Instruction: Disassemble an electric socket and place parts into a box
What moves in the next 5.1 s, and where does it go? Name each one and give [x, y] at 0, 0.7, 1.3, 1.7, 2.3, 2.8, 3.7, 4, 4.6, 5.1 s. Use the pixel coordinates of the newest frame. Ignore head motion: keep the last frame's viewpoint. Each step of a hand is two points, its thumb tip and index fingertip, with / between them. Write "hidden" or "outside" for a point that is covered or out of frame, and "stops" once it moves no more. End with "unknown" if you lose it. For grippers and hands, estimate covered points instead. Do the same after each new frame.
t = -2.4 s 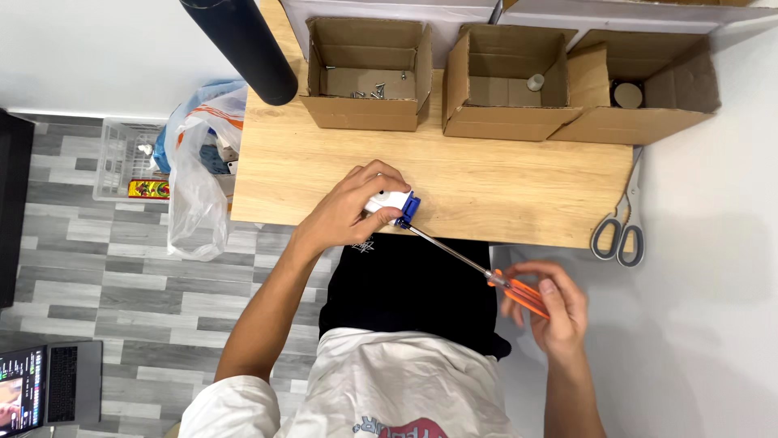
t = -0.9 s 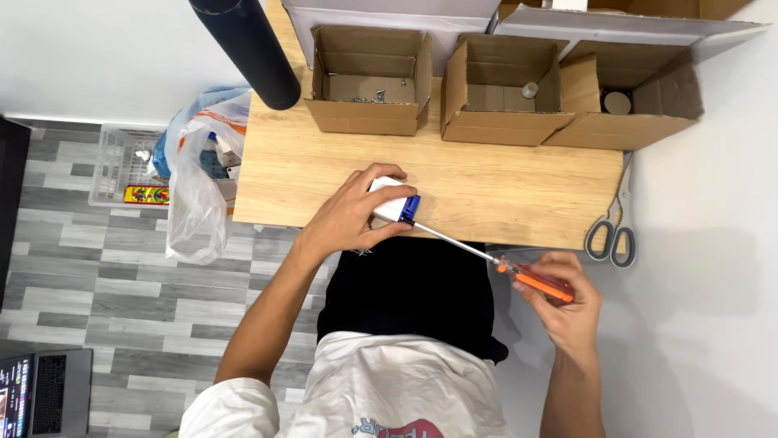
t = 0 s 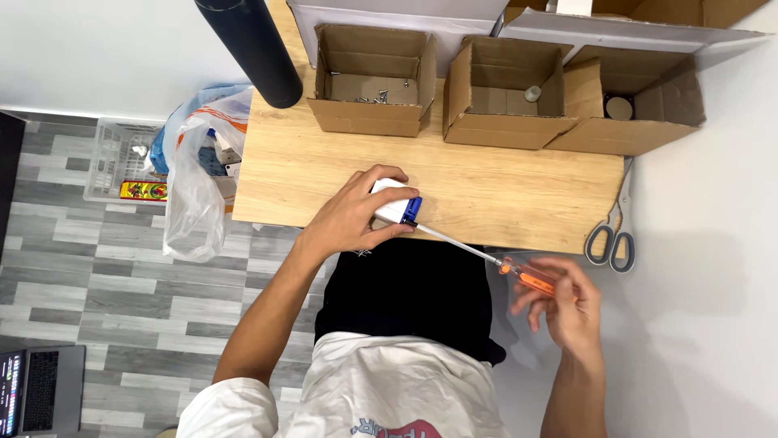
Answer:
left hand: [412, 231]/[418, 194] [412, 230]/[417, 193] [413, 230]/[418, 193] [411, 230]/[416, 193] [412, 230]/[415, 193] [412, 228]/[415, 192] [411, 227]/[414, 191] [410, 227]/[413, 190] [413, 227]/[412, 190] [412, 234]/[417, 215]
right hand: [553, 280]/[539, 262] [545, 281]/[538, 260] [526, 285]/[542, 274] [535, 287]/[543, 273] [535, 282]/[536, 266] [538, 286]/[533, 268] [536, 284]/[540, 273] [521, 296]/[538, 282] [535, 289]/[544, 278] [534, 288]/[542, 280]

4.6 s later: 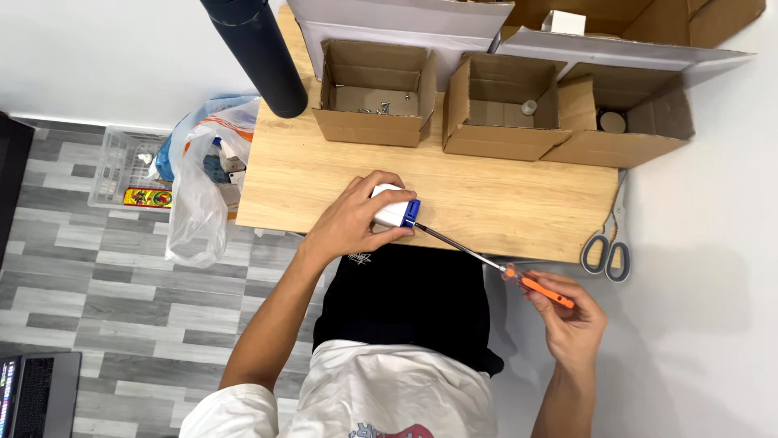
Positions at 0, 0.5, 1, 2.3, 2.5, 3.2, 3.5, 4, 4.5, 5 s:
orange-handled screwdriver: [502, 269] [499, 273] [515, 275] [471, 289] [471, 285] [469, 284] [472, 287] [477, 283] [490, 276] [496, 279]
left hand: [412, 233]/[412, 197] [411, 240]/[416, 220] [381, 148]/[378, 136] [395, 182]/[406, 174] [399, 192]/[410, 172] [413, 229]/[417, 182] [412, 233]/[418, 186] [408, 238]/[417, 191] stops
right hand: [532, 296]/[541, 286] [531, 295]/[538, 287] [548, 303]/[553, 292] [487, 315]/[483, 289] [486, 309]/[483, 284] [484, 307]/[480, 282] [492, 307]/[481, 283] [488, 307]/[483, 288] [550, 293]/[528, 281] [515, 306]/[523, 287]

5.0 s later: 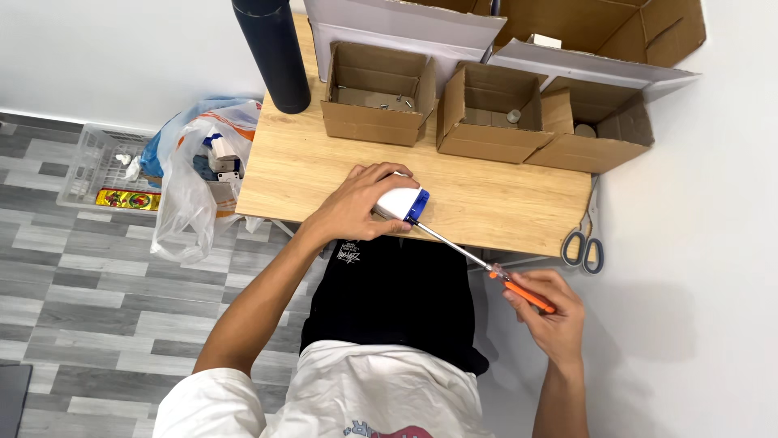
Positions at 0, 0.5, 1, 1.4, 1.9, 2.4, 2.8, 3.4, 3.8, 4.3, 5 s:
right hand: [506, 293]/[514, 274] [514, 293]/[508, 280] [515, 291]/[525, 267] [515, 295]/[522, 277] [523, 278]/[513, 266] [509, 286]/[523, 268] [525, 277]/[526, 263] [533, 270]/[524, 259] [520, 281]/[531, 264] [515, 285]/[523, 272] [508, 287]/[525, 273]

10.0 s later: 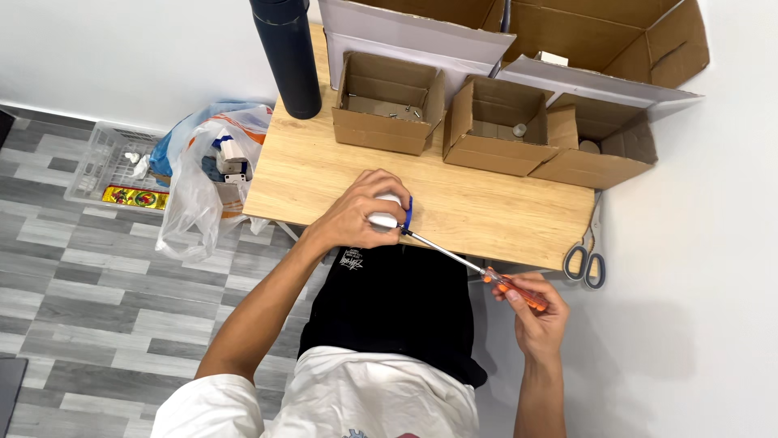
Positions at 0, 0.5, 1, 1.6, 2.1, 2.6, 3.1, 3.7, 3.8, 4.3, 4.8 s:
orange-handled screwdriver: [481, 271] [481, 270] [487, 264] [492, 260] [498, 268] [523, 261] [484, 234] [479, 198] stops
blue and black socket insert: [406, 215] [405, 217] [406, 217] [408, 214] [408, 208] [407, 213] [406, 211] [409, 210] [409, 210] [425, 202] [427, 201]
left hand: [401, 228]/[402, 225] [401, 228]/[398, 227] [403, 233]/[400, 225] [408, 231]/[407, 226] [409, 228]/[408, 223] [381, 117]/[379, 114] [391, 204]/[390, 186] [385, 273]/[368, 249] [390, 266]/[359, 234] [391, 243]/[356, 226] [383, 244]/[350, 241]
right hand: [510, 295]/[515, 286] [511, 293]/[516, 285] [520, 284]/[533, 272] [537, 273]/[533, 264] [534, 287]/[538, 280] [546, 281]/[554, 274] [492, 244]/[502, 233] [427, 224]/[437, 198] [404, 232]/[415, 190] [415, 225]/[430, 181] [416, 223]/[434, 181]

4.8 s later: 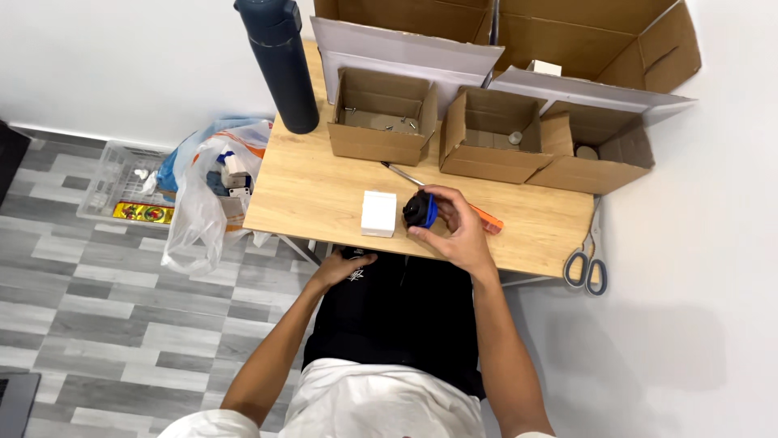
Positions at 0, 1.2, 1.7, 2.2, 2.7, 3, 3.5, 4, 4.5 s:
black rubber gasket: hidden [419, 207] [420, 206] [419, 204] [423, 208] [422, 209] [422, 209] [407, 210] [390, 208]
left hand: [380, 253]/[349, 251] [410, 239]/[411, 206] [409, 235]/[410, 208] [409, 231]/[408, 209] [414, 228]/[413, 212] [414, 233]/[412, 216] [412, 233]/[413, 218] [422, 249]/[420, 195] [413, 200]/[417, 199]

